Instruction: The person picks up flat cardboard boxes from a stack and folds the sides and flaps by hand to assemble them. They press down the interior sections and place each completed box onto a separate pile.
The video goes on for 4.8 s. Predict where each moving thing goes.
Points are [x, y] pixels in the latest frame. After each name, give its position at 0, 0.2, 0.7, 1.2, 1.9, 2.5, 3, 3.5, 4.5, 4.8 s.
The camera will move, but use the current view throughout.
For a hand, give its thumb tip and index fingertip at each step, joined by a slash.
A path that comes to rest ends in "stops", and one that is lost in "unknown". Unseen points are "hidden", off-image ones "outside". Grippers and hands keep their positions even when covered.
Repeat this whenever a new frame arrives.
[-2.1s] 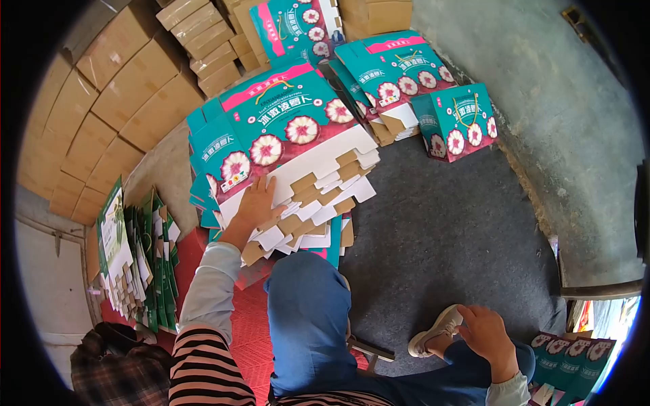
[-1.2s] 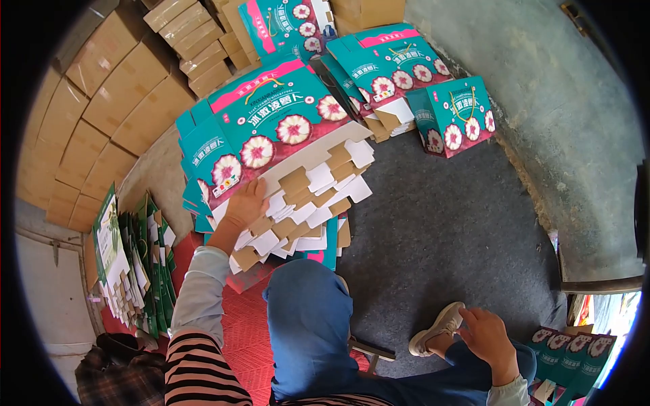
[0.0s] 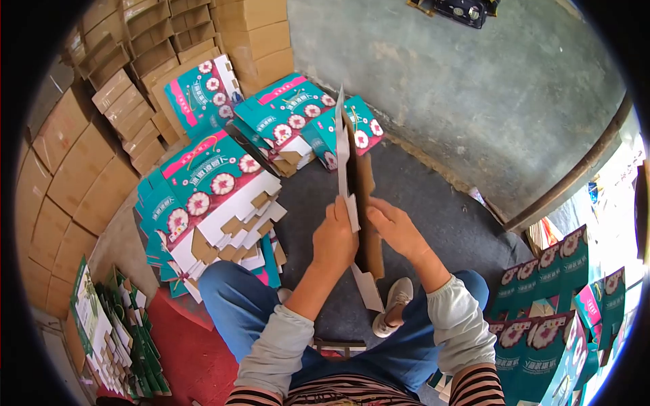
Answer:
teal and pink cardboard gift box: [359, 198] [371, 237] [385, 241] [388, 248] [388, 247] [388, 248] [387, 245] [394, 255] [394, 265] [394, 267]
left hand: [351, 221]/[341, 197] [360, 260]/[353, 239] [356, 301]/[364, 275] [373, 313]/[373, 280] [371, 313]/[369, 286] [394, 310]/[392, 285] [357, 289]/[361, 270] [372, 281]/[366, 261] [326, 271]/[315, 261] [326, 259]/[340, 272]
right hand: [367, 213]/[371, 201] [382, 244]/[386, 242] [409, 217]/[411, 218] [417, 207]/[420, 199] [405, 202]/[412, 181] [401, 209]/[394, 207] [438, 227]/[436, 230] [432, 251]/[433, 231] [446, 219]/[448, 226] [442, 212]/[433, 232]

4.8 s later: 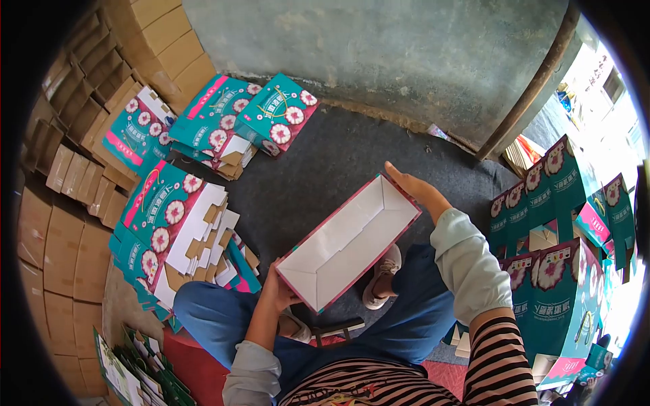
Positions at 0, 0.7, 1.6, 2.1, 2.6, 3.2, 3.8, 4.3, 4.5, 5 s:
teal and pink cardboard gift box: [348, 242] [338, 249] [323, 246] [322, 243] [328, 238] stops
left hand: [276, 255]/[300, 261] [255, 276]/[267, 266] [290, 256]/[269, 249] [278, 251]/[259, 253] [300, 267]/[285, 263] [274, 278]/[275, 274] [301, 265]/[269, 244] [299, 263]/[269, 243] [297, 264]/[268, 244] [296, 263]/[259, 251]
right hand: [385, 165]/[386, 189] [395, 166]/[382, 178] [371, 226]/[371, 222] [365, 220]/[364, 219] [366, 175]/[374, 182] [371, 222]/[365, 197] [367, 224]/[352, 200] [371, 197]/[381, 202] [356, 224]/[366, 227] [374, 225]/[378, 211]

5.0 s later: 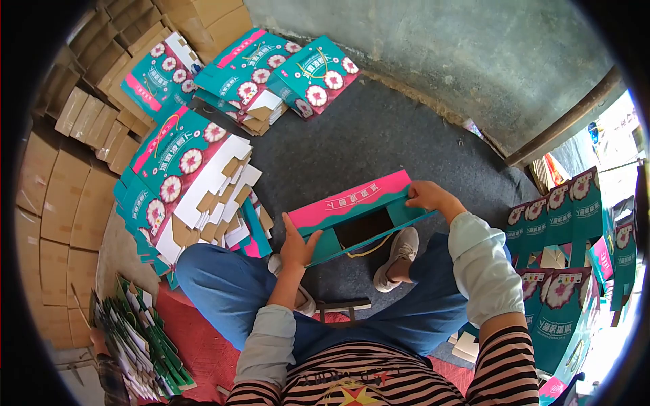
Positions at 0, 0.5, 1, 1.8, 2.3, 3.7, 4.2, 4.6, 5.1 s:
teal and pink cardboard gift box: [355, 216] [361, 209] [437, 188] [474, 198] [481, 192] [492, 191] stops
teal and pink cardboard gift box: [183, 175] [183, 175] [183, 175] [183, 175] [181, 173] [175, 150] [185, 116] [324, 166] [360, 178]
left hand: [320, 232]/[281, 214] [321, 228]/[300, 223] [400, 202]/[392, 180] [429, 219]/[426, 204] [186, 220]/[169, 206] [132, 192]/[132, 167] [121, 137]/[118, 128] [268, 223]/[249, 187] [315, 255]/[317, 223]
right hand: [406, 207]/[411, 194] [413, 195]/[420, 176] [479, 216]/[479, 211] [452, 201]/[461, 181] [457, 185]/[458, 172] [388, 212]/[388, 197] [304, 143]/[314, 114] [313, 158]/[315, 150] [387, 122]/[396, 115]

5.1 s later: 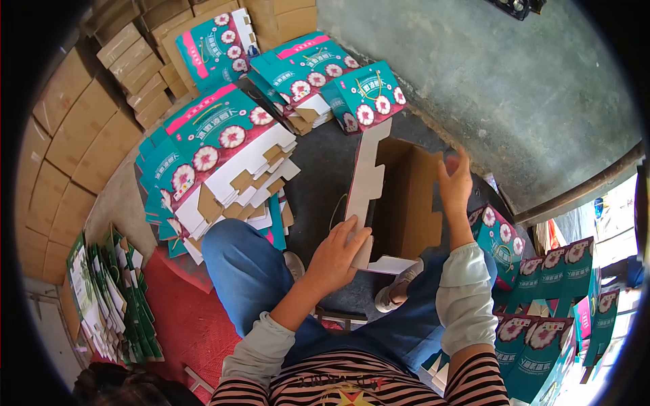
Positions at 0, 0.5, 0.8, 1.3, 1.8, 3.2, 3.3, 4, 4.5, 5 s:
teal and pink cardboard gift box: [396, 201] [399, 197] [406, 193] [402, 196] [395, 194] [372, 209] [373, 205] [370, 208] [370, 213] [383, 235]
left hand: [354, 258]/[369, 229] [375, 257]/[376, 225] [382, 257]/[383, 224] [380, 265]/[380, 226] [380, 252]/[373, 224] [363, 260]/[359, 240] [365, 251]/[356, 231] [370, 251]/[360, 230] [311, 223]/[284, 213] [318, 225]/[323, 240]
right hand: [442, 160]/[448, 156] [405, 150]/[428, 132] [408, 138]/[415, 134] [402, 263]/[398, 259] [396, 245]/[407, 233] [426, 177]/[421, 193] [434, 171]/[424, 187] [410, 226]/[400, 203] [428, 179]/[431, 170] [435, 175]/[432, 195]

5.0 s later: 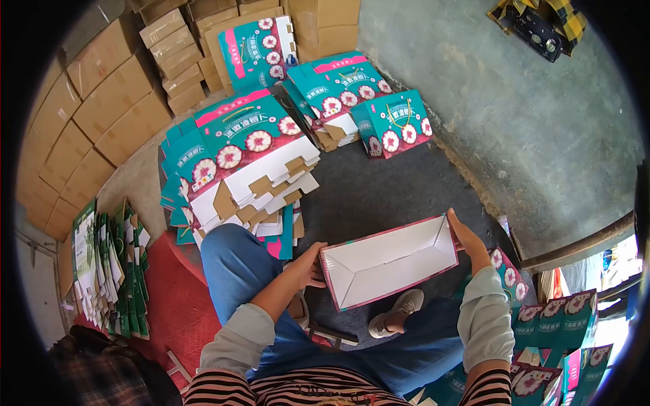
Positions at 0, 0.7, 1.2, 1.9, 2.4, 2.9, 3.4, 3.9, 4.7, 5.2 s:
teal and pink cardboard gift box: [389, 262] [391, 244] [386, 250] [385, 247] [382, 252] [379, 251] [378, 250] [384, 249] [379, 251] [453, 242]
left hand: [327, 242]/[330, 257] [298, 237]/[312, 233] [342, 252]/[336, 239] [349, 249]/[336, 241] [331, 250]/[328, 242] [344, 252]/[333, 245] [341, 255]/[329, 248] [342, 256]/[330, 248] [342, 251]/[320, 243] [414, 238]/[405, 212]
right hand: [448, 210]/[442, 230] [468, 226]/[455, 229] [433, 241]/[435, 236] [439, 215]/[442, 220] [414, 254]/[421, 222] [413, 255]/[415, 226] [412, 253]/[415, 224] [437, 237]/[438, 244] [425, 258]/[437, 249] [496, 252]/[509, 244]

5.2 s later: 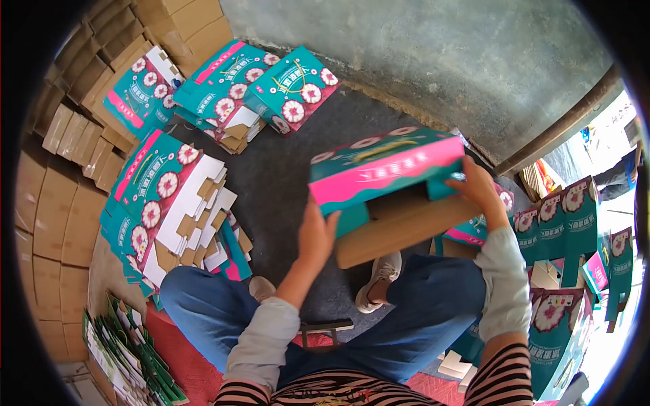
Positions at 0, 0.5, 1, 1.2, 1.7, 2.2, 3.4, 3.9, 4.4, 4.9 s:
teal and pink cardboard gift box: [394, 191] [485, 207] [495, 203] [493, 204] [492, 196] stops
teal and pink cardboard gift box: [160, 198] [160, 198] [160, 198] [160, 198] [160, 198] [162, 201] [139, 120] [302, 196] [328, 192] [326, 205]
left hand: [336, 213]/[314, 189] [455, 227]/[452, 198] [438, 230]/[436, 204] [351, 258]/[348, 229] [160, 272]/[149, 262] [181, 245]/[159, 229] [84, 158]/[82, 142] [289, 234]/[270, 197] [286, 276]/[283, 246] [308, 287]/[307, 253]
right hand: [449, 184]/[463, 167] [505, 254]/[511, 251] [473, 205]/[476, 186] [473, 207]/[474, 189] [416, 189]/[409, 162] [315, 268]/[299, 250] [265, 218]/[265, 196] [299, 200]/[312, 179] [349, 152]/[356, 159] [342, 162]/[350, 172]

